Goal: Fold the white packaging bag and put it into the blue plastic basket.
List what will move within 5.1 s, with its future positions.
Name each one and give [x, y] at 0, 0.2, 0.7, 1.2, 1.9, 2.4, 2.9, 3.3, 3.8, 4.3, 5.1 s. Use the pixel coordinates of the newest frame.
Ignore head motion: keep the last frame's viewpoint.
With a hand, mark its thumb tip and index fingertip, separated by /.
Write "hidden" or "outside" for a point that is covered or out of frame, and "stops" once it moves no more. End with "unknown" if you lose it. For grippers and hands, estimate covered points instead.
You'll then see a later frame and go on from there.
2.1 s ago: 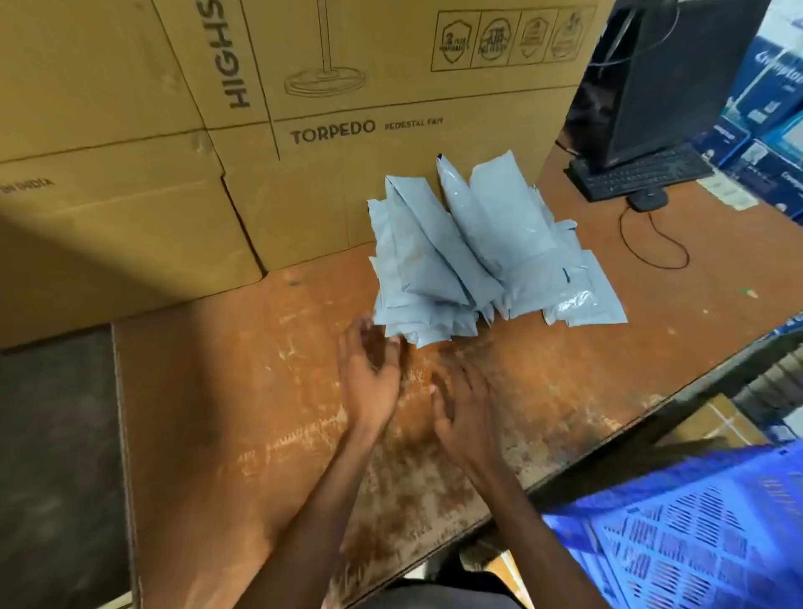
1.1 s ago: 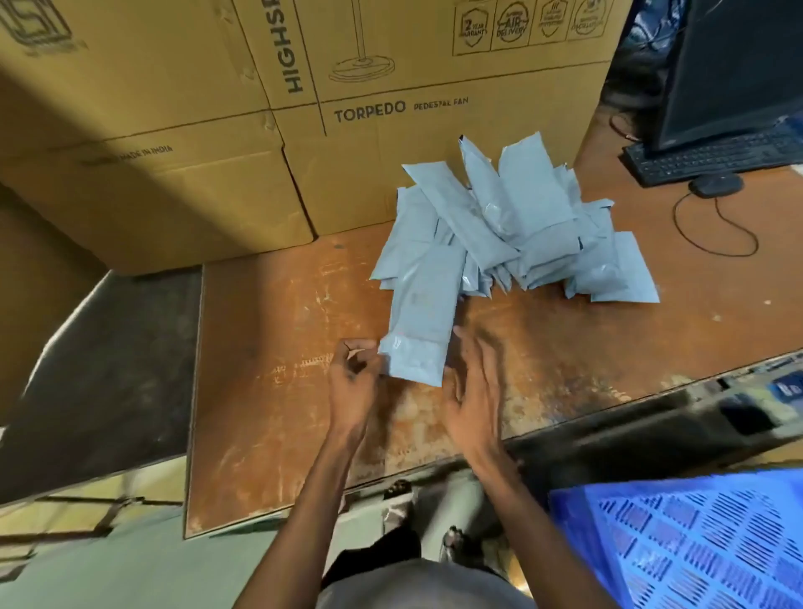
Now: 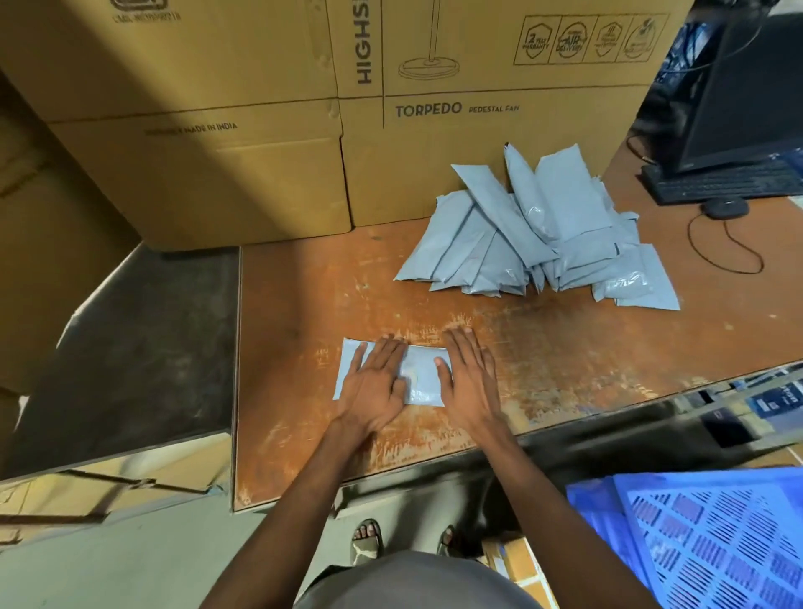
left hand: [402, 373]/[402, 344] [409, 365]/[406, 338] [409, 368]/[403, 341] [409, 365]/[404, 340] [378, 367]/[373, 341] [380, 365]/[374, 339] [362, 368]/[361, 342] [362, 367]/[360, 341] [370, 371]/[370, 339] [388, 382]/[389, 345] [397, 376]/[392, 347]
right hand: [444, 357]/[449, 337] [443, 362]/[448, 342] [442, 365]/[444, 342] [441, 365]/[446, 342] [412, 367]/[414, 344] [411, 367]/[411, 343] [393, 366]/[395, 345] [392, 366]/[392, 343] [434, 367]/[426, 344] [460, 378]/[459, 354] [430, 367]/[431, 339]

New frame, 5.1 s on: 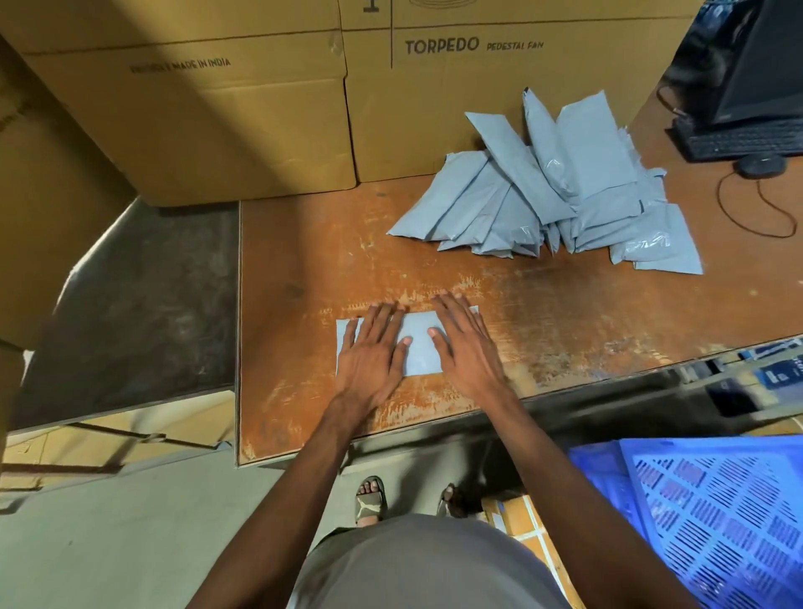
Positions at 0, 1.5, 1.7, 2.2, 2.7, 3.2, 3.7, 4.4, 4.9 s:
white packaging bag: [414, 343] [405, 344] [405, 344] [405, 343] [411, 346] [411, 344] [416, 351] [498, 429] [725, 567]
left hand: [403, 337]/[398, 307] [378, 342]/[370, 313] [377, 340]/[371, 311] [378, 340]/[371, 310] [389, 339]/[383, 307] [388, 339]/[382, 307] [398, 355]/[400, 333] [466, 445]/[487, 418] [695, 567]/[696, 549]
right hand: [437, 328]/[439, 300] [406, 339]/[409, 309] [407, 338]/[408, 309] [406, 338]/[407, 310] [437, 339]/[439, 310] [436, 337]/[438, 309] [442, 347]/[448, 315] [546, 490]/[549, 440] outside/[788, 589]

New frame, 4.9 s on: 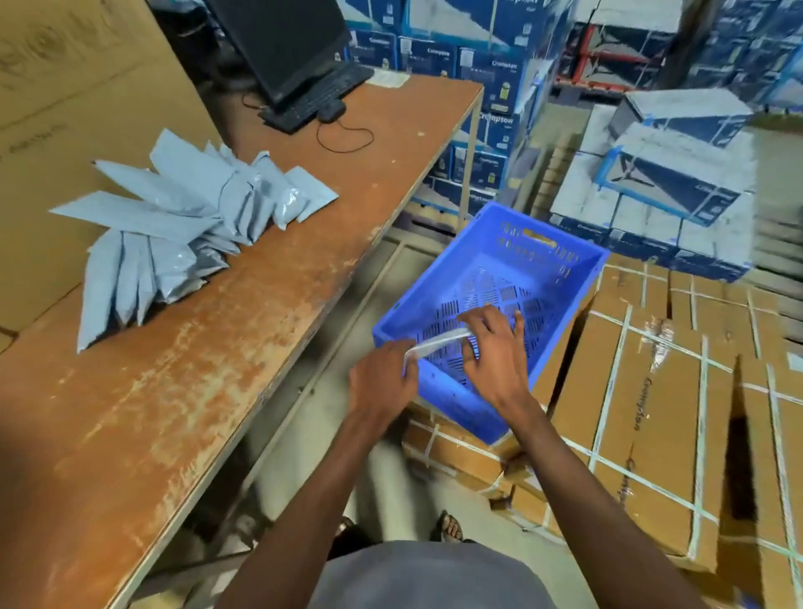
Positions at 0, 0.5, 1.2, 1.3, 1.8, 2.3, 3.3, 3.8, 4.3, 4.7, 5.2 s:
white packaging bag: [437, 342] [491, 300] [487, 266] [489, 265] [487, 260] [476, 259] [462, 281] stops
left hand: [414, 357]/[413, 348] [477, 304]/[470, 300] [473, 278]/[469, 273] [476, 274]/[472, 271] [479, 279]/[476, 259] [460, 306]/[464, 288] [371, 347]/[364, 323] [198, 374]/[195, 351] [132, 364]/[102, 339] [116, 343]/[107, 343] [102, 333]/[100, 333]
right hand: [470, 346]/[462, 322] [520, 290]/[526, 271] [491, 291]/[488, 283] [492, 290]/[489, 280] [484, 287]/[484, 276] [485, 289]/[480, 275] [407, 337]/[408, 317] [258, 343]/[246, 319] [187, 332]/[179, 313] [180, 336]/[169, 319] [195, 349]/[180, 335]

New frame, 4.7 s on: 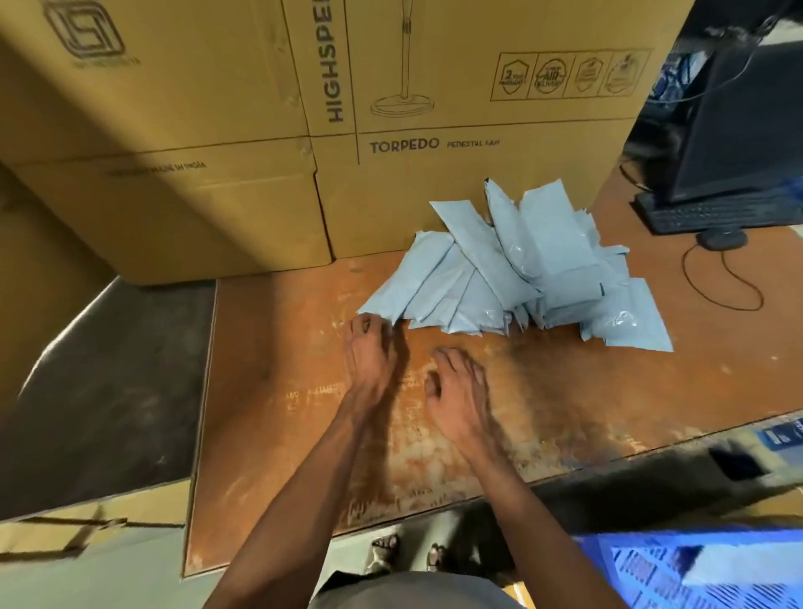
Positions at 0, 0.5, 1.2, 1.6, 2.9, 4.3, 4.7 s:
white packaging bag: [405, 276] [410, 279] [349, 429] [368, 428] [365, 432] [369, 433] [372, 433]
left hand: [387, 337]/[380, 329] [388, 327]/[385, 322] [286, 415]/[299, 421] [342, 428]/[336, 404] [334, 430]/[327, 399] [360, 428]/[353, 395] [363, 426]/[358, 392]
right hand: [434, 380]/[436, 354] [437, 408]/[435, 380] [389, 414]/[391, 382] [388, 422]/[393, 398] [355, 423]/[358, 394] [386, 417]/[385, 386] [399, 412]/[398, 383]

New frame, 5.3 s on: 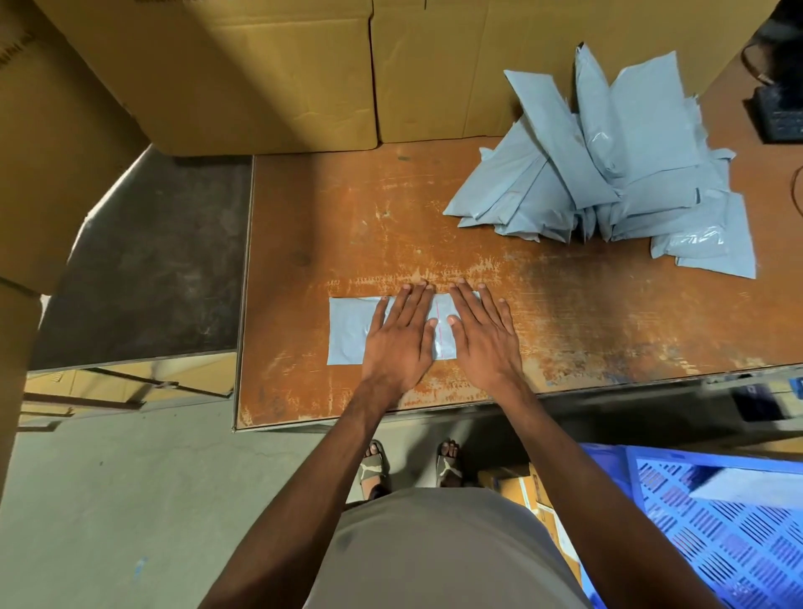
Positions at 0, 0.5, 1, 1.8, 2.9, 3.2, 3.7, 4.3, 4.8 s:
white packaging bag: [408, 329] [411, 328] [413, 309] [418, 305] stops
left hand: [428, 321]/[425, 289] [428, 315]/[429, 288] [376, 317]/[383, 275] [390, 295]/[386, 265] [391, 298]/[389, 269] [413, 295]/[409, 266] [417, 296]/[413, 267] [419, 295]/[416, 266] [395, 298]/[387, 266]
right hand: [459, 317]/[459, 288] [453, 319]/[456, 287] [456, 309]/[458, 293] [412, 299]/[417, 273] [412, 299]/[415, 270] [447, 298]/[455, 271] stops

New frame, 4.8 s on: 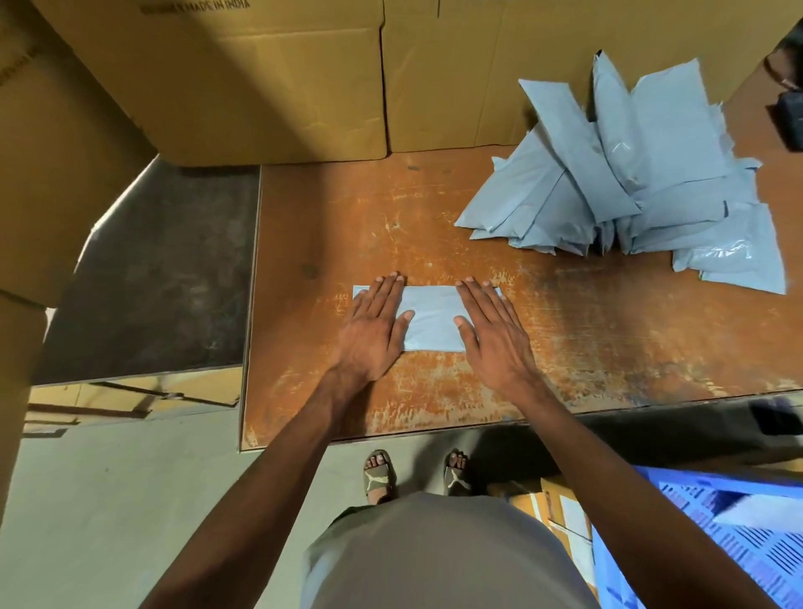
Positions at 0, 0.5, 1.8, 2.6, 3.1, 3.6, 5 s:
white packaging bag: [429, 318] [430, 313] [576, 391] outside outside outside outside
left hand: [406, 313]/[397, 280] [406, 311]/[397, 277] [549, 367]/[574, 350] outside outside outside [781, 600]/outside
right hand: [464, 317]/[467, 284] [463, 315]/[467, 281] [613, 396]/[623, 376] outside outside outside outside

